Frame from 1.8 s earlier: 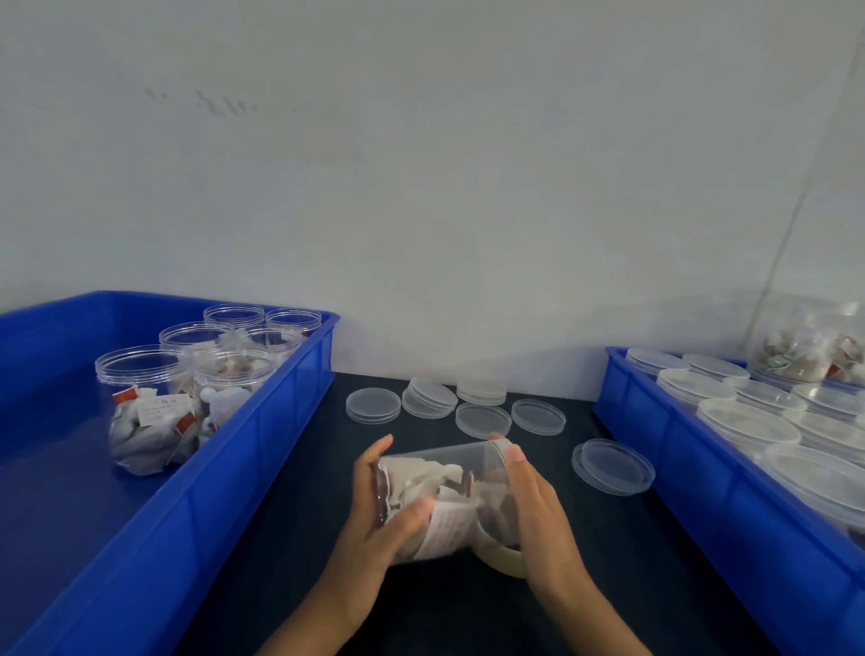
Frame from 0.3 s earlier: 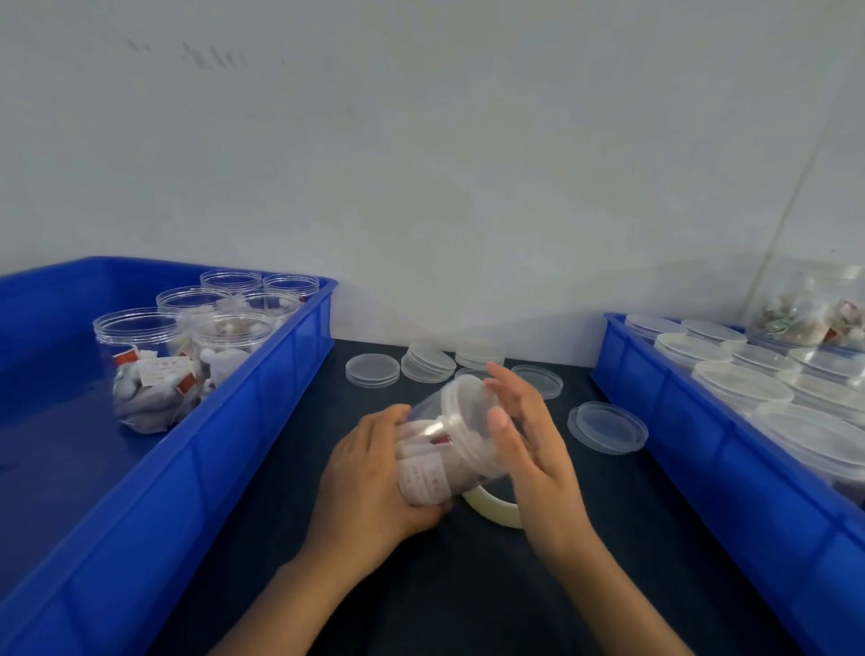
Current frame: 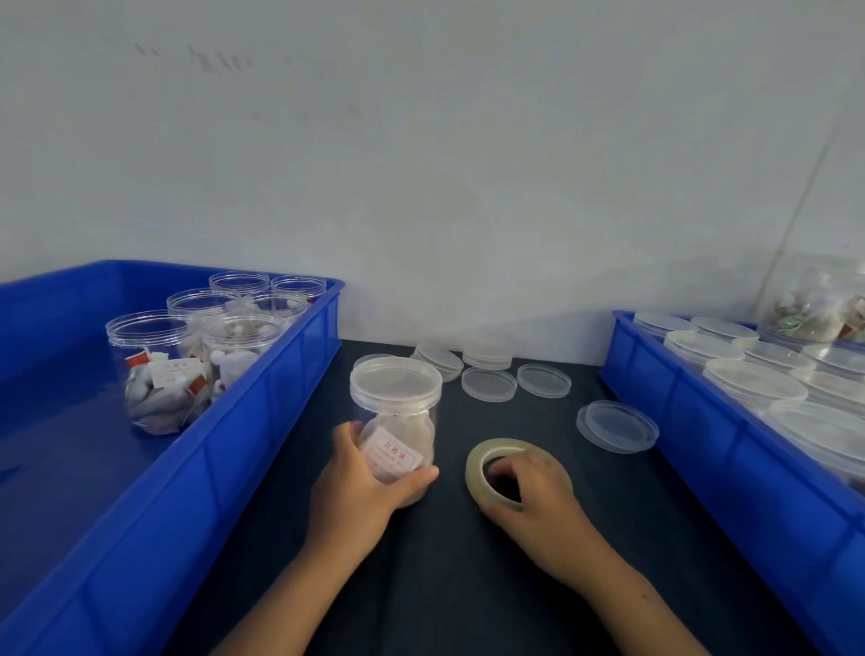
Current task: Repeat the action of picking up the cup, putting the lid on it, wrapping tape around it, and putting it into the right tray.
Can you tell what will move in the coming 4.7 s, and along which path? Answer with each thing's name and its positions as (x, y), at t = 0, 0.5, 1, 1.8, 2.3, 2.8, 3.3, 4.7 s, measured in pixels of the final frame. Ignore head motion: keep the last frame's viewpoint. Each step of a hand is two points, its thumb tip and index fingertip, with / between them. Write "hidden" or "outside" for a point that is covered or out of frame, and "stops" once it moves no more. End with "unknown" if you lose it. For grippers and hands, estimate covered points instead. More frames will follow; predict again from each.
roll of clear tape: (516, 476) (514, 456) (494, 468) (496, 467) (494, 469) (491, 471) (488, 471) (498, 463)
left hand: (436, 466)/(370, 422) (446, 447)/(431, 416) (461, 488)/(460, 470) (459, 492)/(468, 475) (454, 486)/(466, 478) (450, 481)/(452, 485) (452, 475)/(449, 472) (444, 474)/(443, 465)
right hand: (479, 494)/(482, 471) (483, 472)/(480, 468) (455, 492)/(440, 481) (455, 494)/(438, 478) (452, 494)/(439, 490) (446, 495)/(438, 495) (451, 486)/(454, 433) (467, 465)/(462, 473)

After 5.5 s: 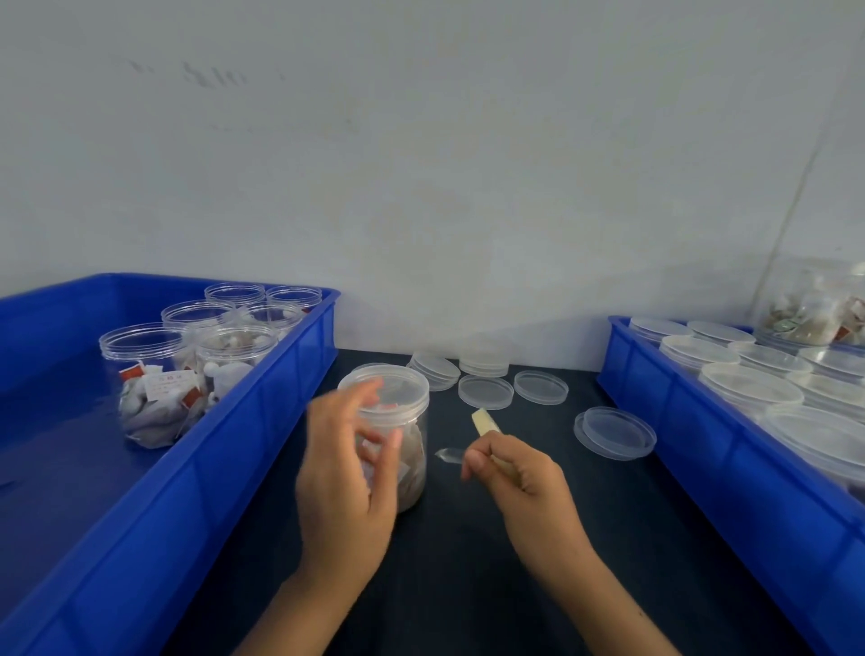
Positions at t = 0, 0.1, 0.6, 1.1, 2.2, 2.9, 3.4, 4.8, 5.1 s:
clear lidded plastic cup of tea bags: (389, 437) (389, 437) (427, 481) (441, 492) (427, 498) (429, 508) (432, 493) (407, 502) (410, 504)
roll of clear tape: (496, 442) (504, 431) (512, 418) (520, 425) (510, 433) (515, 448) (506, 453) stops
left hand: (406, 424)/(380, 383) (414, 423)/(324, 360) (444, 453)/(407, 374) (471, 466)/(429, 381) (455, 440)/(415, 403) (441, 456)/(406, 394) (419, 412)/(437, 417) (447, 456)/(402, 399) (445, 448)/(402, 409)
right hand: (467, 459)/(467, 482) (472, 451)/(471, 475) (475, 431)/(482, 468) (472, 430)/(470, 456) (510, 435)/(477, 440) (489, 437)/(477, 377) (483, 439)/(467, 398) (484, 447)/(463, 391) (475, 441)/(462, 393)

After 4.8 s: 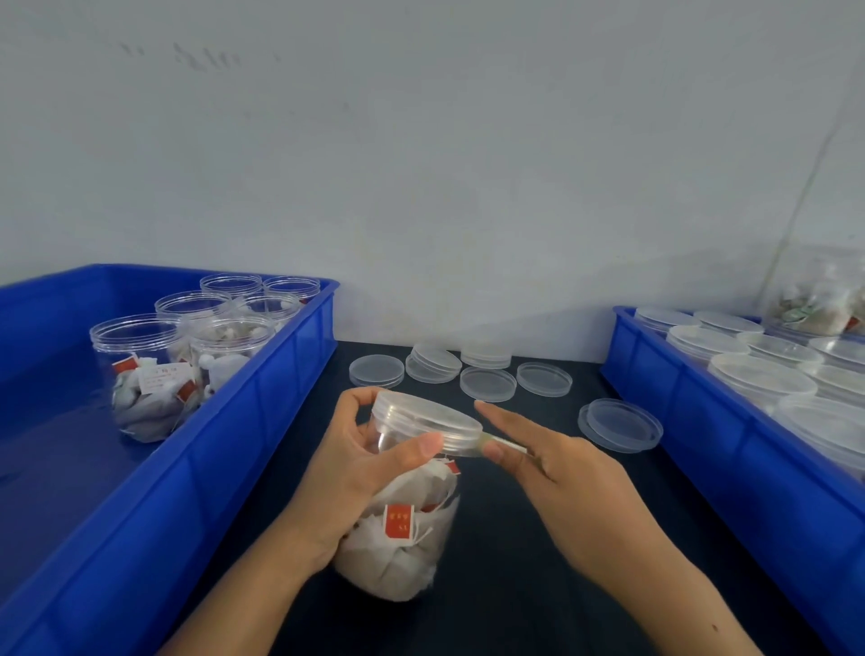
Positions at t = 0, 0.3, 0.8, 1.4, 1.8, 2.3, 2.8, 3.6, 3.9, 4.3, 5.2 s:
clear lidded plastic cup of tea bags: (409, 498) (413, 500) (403, 477) (397, 474) (403, 484) (406, 490) (418, 475) (393, 480) (402, 485) (406, 486) (427, 482)
roll of clear tape: (514, 449) (510, 450) (470, 446) (482, 449) (512, 432) (496, 438) (490, 457) (483, 450) (496, 450) (497, 451) (505, 452)
left hand: (451, 451)/(404, 391) (449, 442)/(403, 401) (459, 442)/(400, 395) (446, 428)/(391, 397) (442, 454)/(407, 397) (439, 471)/(400, 395) (425, 417)/(416, 388) (443, 437)/(394, 395) (441, 454)/(410, 401) (433, 459)/(404, 397) (480, 466)/(412, 367)
right hand: (490, 441)/(467, 383) (481, 435)/(466, 385) (466, 449)/(458, 373) (472, 434)/(478, 473) (486, 431)/(496, 461) (482, 437)/(483, 446) (469, 441)/(456, 392) (469, 443)/(461, 399) (470, 448)/(456, 387) (473, 450)/(456, 389) (492, 461)/(462, 378)

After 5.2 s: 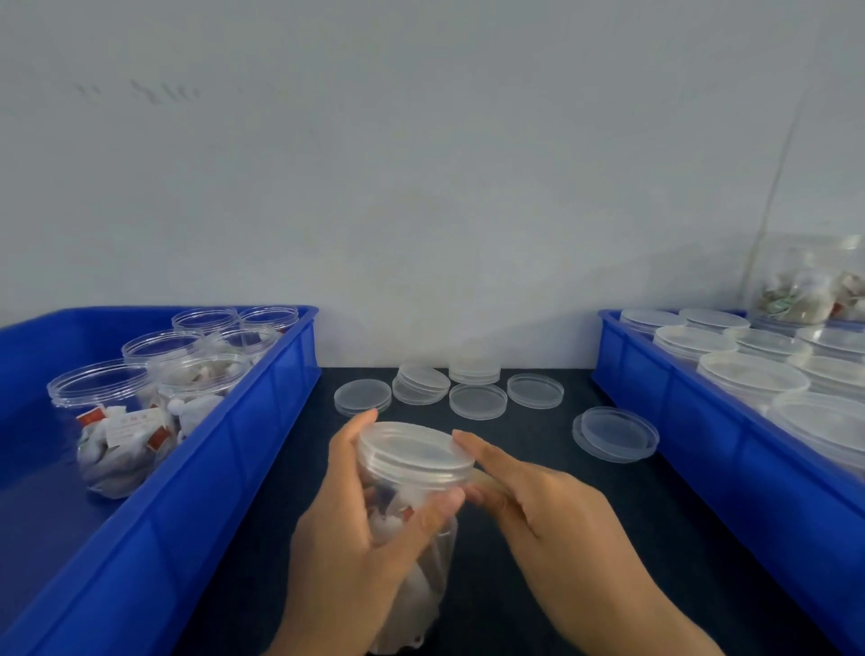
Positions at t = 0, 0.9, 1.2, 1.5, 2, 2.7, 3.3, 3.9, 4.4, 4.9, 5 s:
clear lidded plastic cup of tea bags: (408, 527) (412, 543) (413, 524) (398, 529) (392, 538) (401, 529) (374, 539) (401, 554) (393, 545) (379, 536) (386, 540)
roll of clear tape: (491, 486) (490, 521) (490, 534) (478, 503) (494, 468) (489, 482) (484, 494) (495, 478) (482, 487) (478, 489) (489, 491)
left hand: (462, 507)/(387, 399) (464, 550)/(397, 419) (467, 523)/(406, 419) (463, 514)/(393, 423) (445, 511)/(393, 428) (416, 455)/(371, 383) (425, 481)/(367, 415) (422, 534)/(399, 437) (433, 500)/(356, 383) (414, 502)/(384, 419) (424, 514)/(396, 425)
right hand: (476, 499)/(441, 406) (467, 504)/(456, 409) (456, 497)/(443, 414) (468, 483)/(442, 415) (489, 480)/(453, 422) (460, 473)/(440, 422) (466, 498)/(444, 456) (491, 481)/(449, 419) (457, 491)/(433, 423) (468, 489)/(445, 446) (470, 484)/(451, 457)

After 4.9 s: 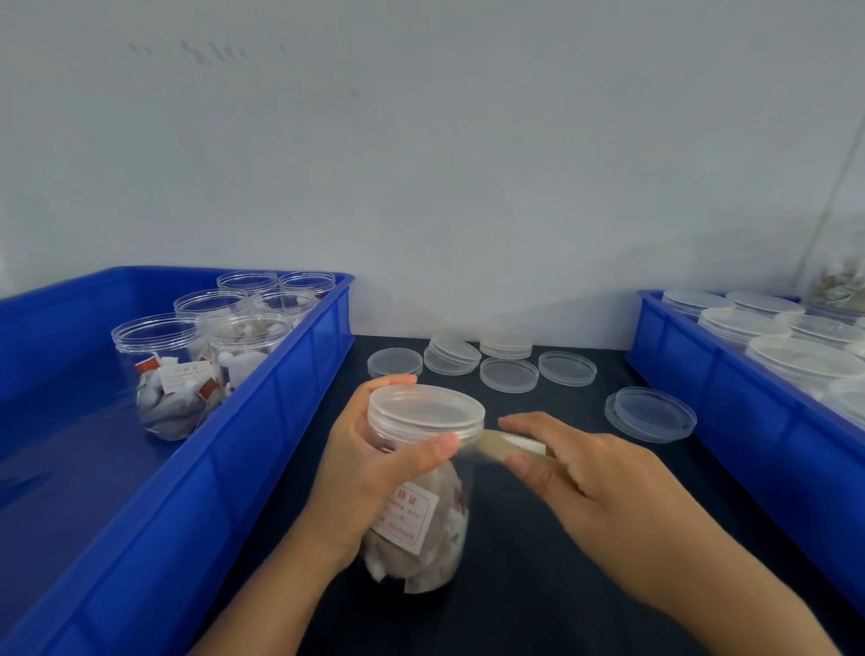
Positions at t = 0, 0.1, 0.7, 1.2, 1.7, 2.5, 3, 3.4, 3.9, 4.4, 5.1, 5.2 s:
clear lidded plastic cup of tea bags: (420, 488) (427, 492) (429, 499) (433, 497) (433, 493) (436, 498) (448, 500) (442, 498) (449, 455) (441, 450) (460, 421) (467, 416)
roll of clear tape: (520, 449) (530, 453) (532, 445) (526, 440) (520, 452) (517, 438) (509, 436) (503, 434) (531, 498) (509, 467) (553, 430) (551, 423)
left hand: (458, 457)/(425, 380) (468, 469)/(437, 387) (448, 484)/(423, 389) (445, 470)/(423, 389) (441, 449)/(415, 387) (454, 462)/(420, 384) (465, 445)/(430, 356) (502, 467)/(409, 364) (515, 529)/(461, 381) (507, 523)/(451, 379) (531, 475)/(456, 358) (537, 471)/(461, 358)
right hand: (514, 447)/(487, 408) (514, 443)/(492, 420) (527, 455)/(480, 402) (540, 448)/(482, 393) (527, 442)/(491, 431) (527, 434)/(519, 447) (514, 431)/(504, 438) (504, 442)/(493, 436) (491, 488)/(495, 500) (470, 476)/(495, 503) (510, 438)/(539, 471) (514, 432)/(546, 469)

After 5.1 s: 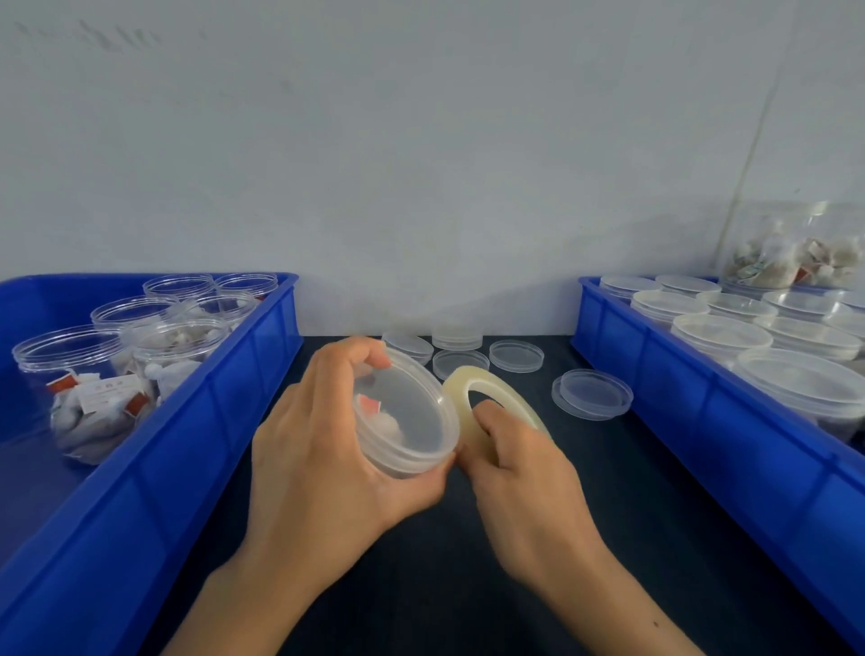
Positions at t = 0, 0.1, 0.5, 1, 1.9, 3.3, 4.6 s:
clear lidded plastic cup of tea bags: (399, 417) (405, 411) (418, 482) (412, 412) (414, 473) outside outside
roll of clear tape: (496, 417) (493, 410) (633, 346) (514, 399) (509, 455) stops
left hand: (471, 463)/(393, 353) (477, 459)/(396, 353) (488, 550)/(417, 411) (477, 469)/(402, 364) (483, 471)/(398, 372) outside outside
right hand: (455, 429)/(483, 458) (458, 422)/(489, 455) (612, 350)/(608, 388) (496, 395)/(509, 435) (473, 406)/(442, 359) outside outside

